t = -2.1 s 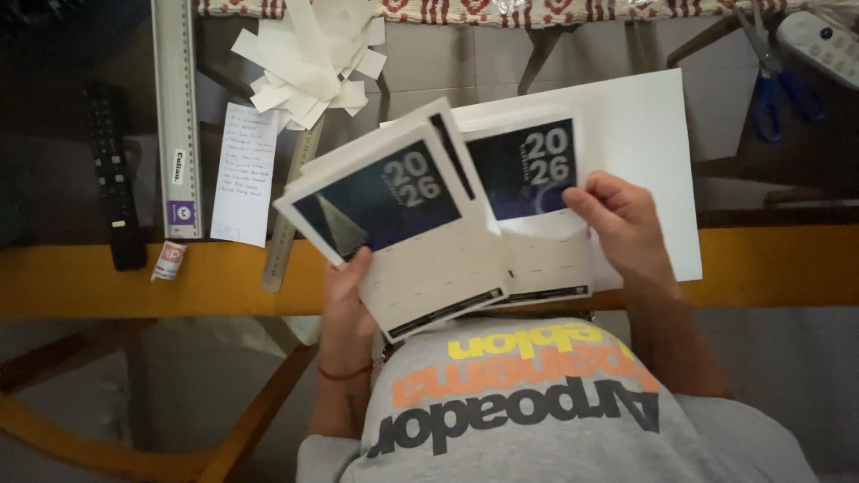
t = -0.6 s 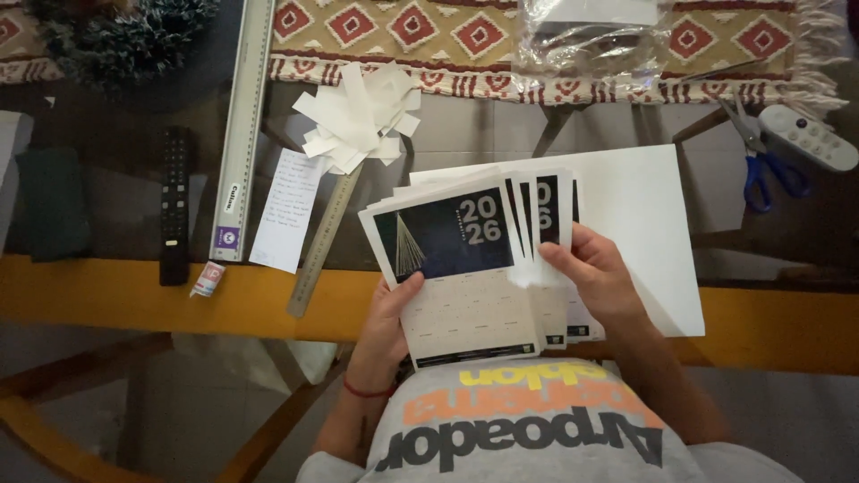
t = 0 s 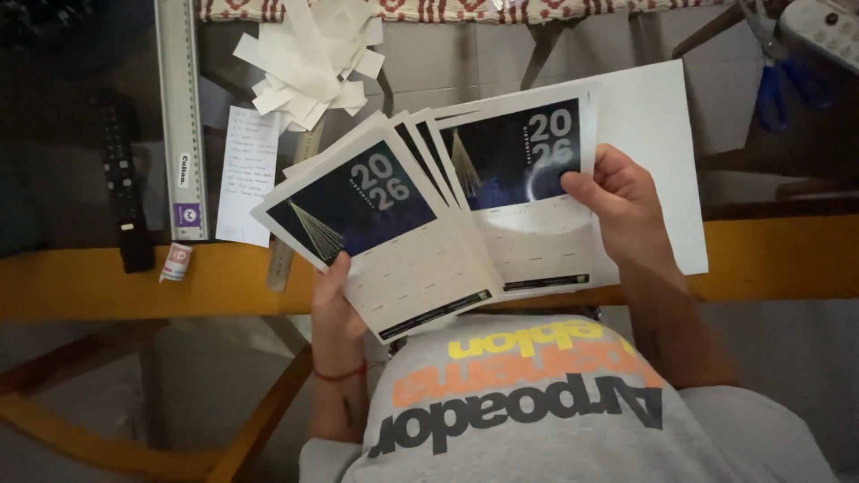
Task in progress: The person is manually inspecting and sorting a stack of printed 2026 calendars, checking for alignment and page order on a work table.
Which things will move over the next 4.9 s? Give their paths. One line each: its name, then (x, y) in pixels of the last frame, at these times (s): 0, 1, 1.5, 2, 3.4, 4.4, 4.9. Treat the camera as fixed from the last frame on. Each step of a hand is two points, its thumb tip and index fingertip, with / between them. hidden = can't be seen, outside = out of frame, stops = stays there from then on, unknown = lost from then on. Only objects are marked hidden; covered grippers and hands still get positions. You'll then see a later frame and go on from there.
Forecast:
stack of 2026 calendars: (383, 231) (395, 233) (368, 231) (403, 233) (444, 239) (393, 228) (372, 232)
2026 calendar sheet: hidden (550, 211) (539, 203) (558, 239) (558, 239) hidden hidden
left hand: (338, 238)/(366, 216) (351, 247)/(364, 220) (321, 247)/(347, 212) (365, 246)/(371, 216) (408, 248)/(406, 224) (349, 237)/(363, 211) (326, 243)/(355, 217)
right hand: (568, 173)/(560, 162) (574, 171)/(563, 181) (563, 169)/(585, 114) (532, 189)/(509, 163) (529, 185)/(503, 194) (558, 158)/(546, 176) (553, 149)/(577, 162)

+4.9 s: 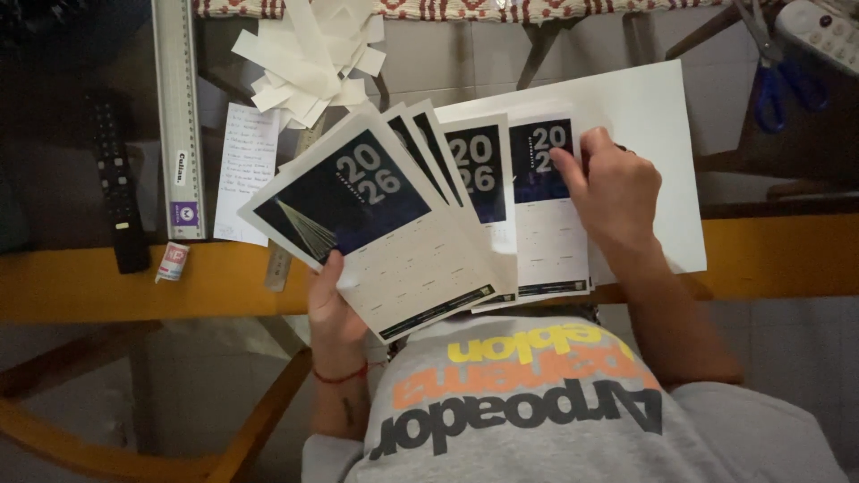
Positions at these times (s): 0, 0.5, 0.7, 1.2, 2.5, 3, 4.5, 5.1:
stack of 2026 calendars: (373, 231) (417, 230) (408, 229) (390, 227) (397, 220) (419, 222) (423, 205) (463, 193)
2026 calendar sheet: (545, 207) (569, 248) (569, 248) hidden hidden hidden hidden hidden
2026 calendar sheet: (489, 215) (530, 223) (527, 220) (533, 216) hidden hidden hidden hidden
left hand: (327, 242)/(356, 216) (370, 240)/(388, 218) (366, 240)/(381, 214) (345, 240)/(360, 210) (362, 242)/(361, 207) (382, 231)/(389, 202) (393, 211)/(384, 187) (427, 194)/(419, 170)
right hand: (554, 149)/(578, 162) (551, 175)/(520, 174) (549, 172)/(529, 183) (551, 164)/(562, 134) (574, 158)/(584, 118) (572, 168)/(579, 123) (584, 168)/(592, 130) (570, 176)/(578, 134)

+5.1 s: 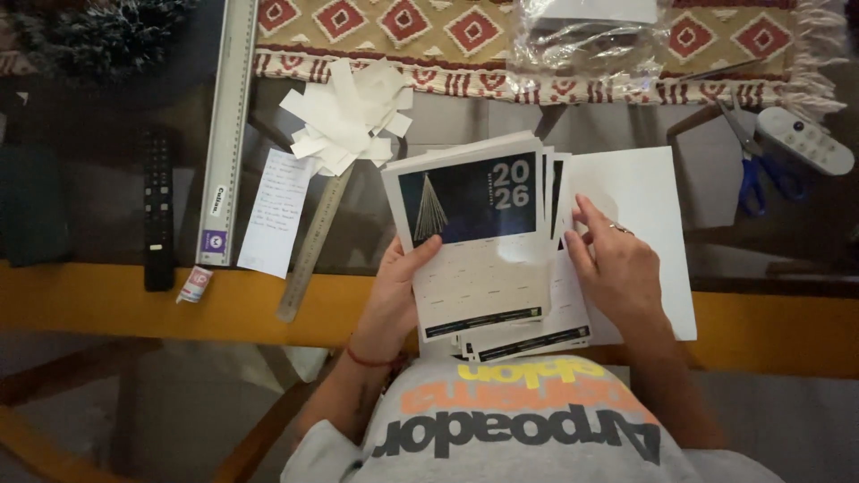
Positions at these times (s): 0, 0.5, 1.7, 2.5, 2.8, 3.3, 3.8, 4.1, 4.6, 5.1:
stack of 2026 calendars: (472, 241) (469, 269) (405, 260) (451, 270) (432, 261) (427, 261) (467, 280) (477, 287) (473, 286) (448, 275)
2026 calendar sheet: hidden (564, 233) (526, 251) (561, 293) (561, 293) hidden hidden hidden hidden hidden
2026 calendar sheet: hidden hidden hidden (528, 258) (528, 263) (530, 256) (555, 223) (555, 223) hidden hidden
left hand: (440, 240)/(435, 217) (438, 268)/(433, 246) (363, 270)/(385, 247) (420, 273)/(420, 244) (400, 267)/(402, 244) (385, 265)/(396, 244) (428, 285)/(434, 264) (441, 283)/(446, 269) (437, 279)/(439, 269) (418, 274)/(420, 262)
right hand: (570, 234)/(579, 198) (579, 229)/(539, 228) (553, 217)/(568, 173) (528, 238)/(506, 242) (544, 234)/(537, 242) (560, 218)/(582, 208) (535, 237)/(496, 233) (548, 238)/(507, 255) (560, 241)/(529, 248) (558, 235)/(544, 250)

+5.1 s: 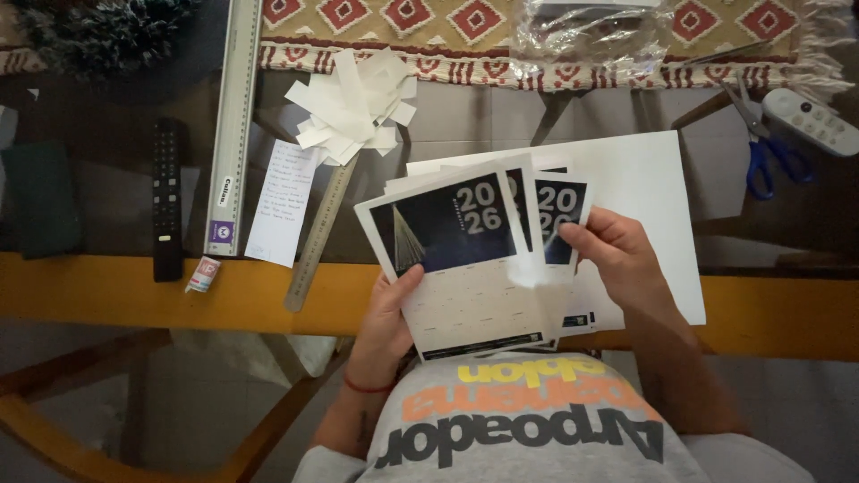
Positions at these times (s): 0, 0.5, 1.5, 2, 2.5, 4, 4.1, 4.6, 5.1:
stack of 2026 calendars: (454, 264) (423, 258) (420, 254) (419, 254) (423, 256) (458, 261) (452, 259) (426, 254) (420, 251)
2026 calendar sheet: (556, 262) (545, 247) (545, 251) (545, 248) (546, 248) (576, 292) (576, 292) hidden hidden
2026 calendar sheet: hidden hidden hidden hidden hidden (551, 256) (549, 256) (541, 241) (533, 239)
left hand: (424, 264)/(426, 252) (391, 261)/(393, 242) (390, 260)/(386, 232) (389, 260)/(388, 238) (391, 261)/(390, 238) (424, 263)/(425, 250) (419, 260)/(421, 245) (397, 260)/(396, 241) (393, 257)/(390, 230)
right hand: (564, 220)/(550, 236) (580, 205)/(574, 214) (574, 202)/(568, 194) (579, 197)/(577, 183) (575, 202)/(587, 168) (555, 218)/(539, 237) (557, 219)/(543, 239) (564, 200)/(575, 222) (559, 197)/(581, 207)

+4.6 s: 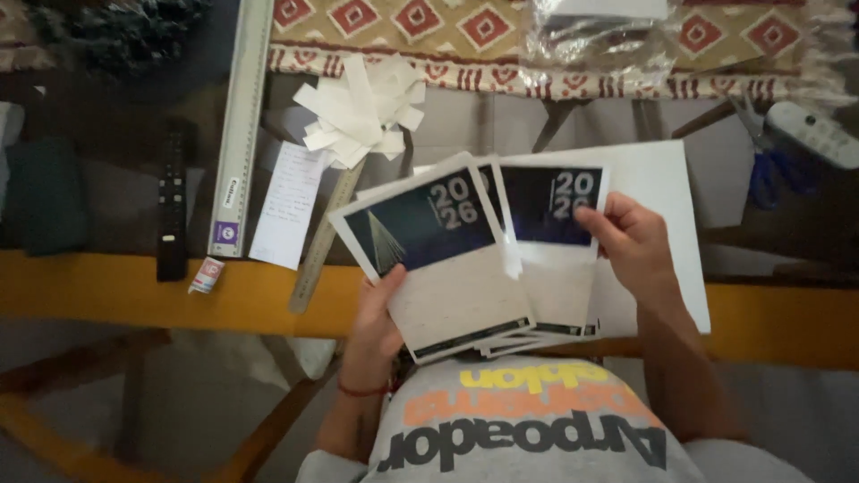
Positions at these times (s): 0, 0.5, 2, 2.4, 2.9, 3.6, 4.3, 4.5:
stack of 2026 calendars: (434, 260) (429, 257) (432, 259) (445, 260) (489, 281) (448, 272) (429, 265) (444, 267)
left hand: (405, 266)/(404, 246) (401, 263)/(399, 236) (395, 258)/(407, 248) (410, 264)/(418, 245) (450, 280)/(455, 265) (418, 275)/(422, 260) (401, 269)/(402, 248) (415, 270)/(415, 249)
right hand: (575, 209)/(585, 231) (568, 205)/(590, 215) (579, 217)/(580, 227) (572, 217)/(587, 203) (569, 220)/(514, 234) (593, 210)/(580, 215) (566, 220)/(600, 171) (563, 216)/(602, 169)

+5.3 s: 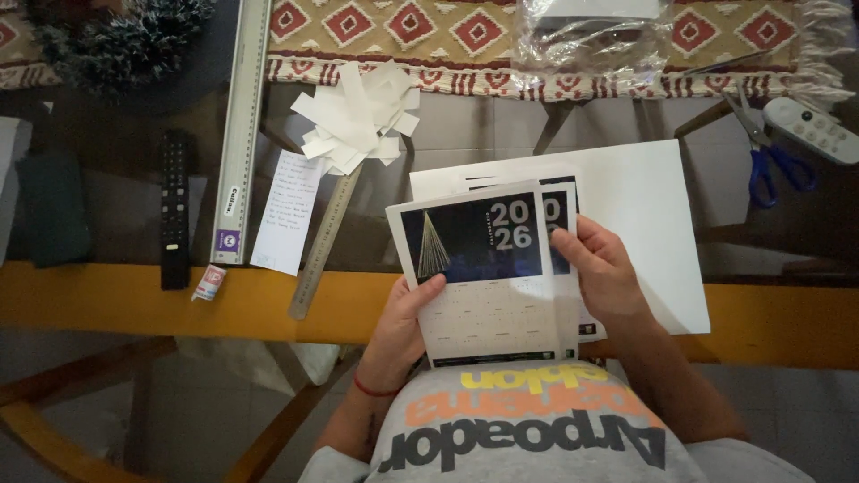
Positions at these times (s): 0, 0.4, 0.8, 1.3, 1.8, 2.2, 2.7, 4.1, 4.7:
stack of 2026 calendars: (476, 278) (446, 265) (429, 262) (447, 268) (478, 281) (473, 279) (474, 280) (447, 266) (480, 283)
2026 calendar sheet: (561, 268) (544, 260) (539, 252) (573, 206) (573, 206) (573, 206) hidden hidden hidden
left hand: (445, 274)/(450, 262) (417, 267)/(417, 255) (401, 263)/(401, 248) (417, 265)/(419, 255) (445, 274)/(447, 264) (437, 274)/(442, 263) (439, 278)/(445, 266) (411, 268)/(412, 250) (450, 291)/(455, 275)
right hand: (553, 226)/(536, 233) (574, 216)/(566, 235) (567, 210)/(578, 236) (556, 222)/(574, 202) (548, 236)/(524, 244) (568, 235)/(538, 253) (558, 232)/(546, 250) (561, 224)/(573, 198) (552, 243)/(529, 246)

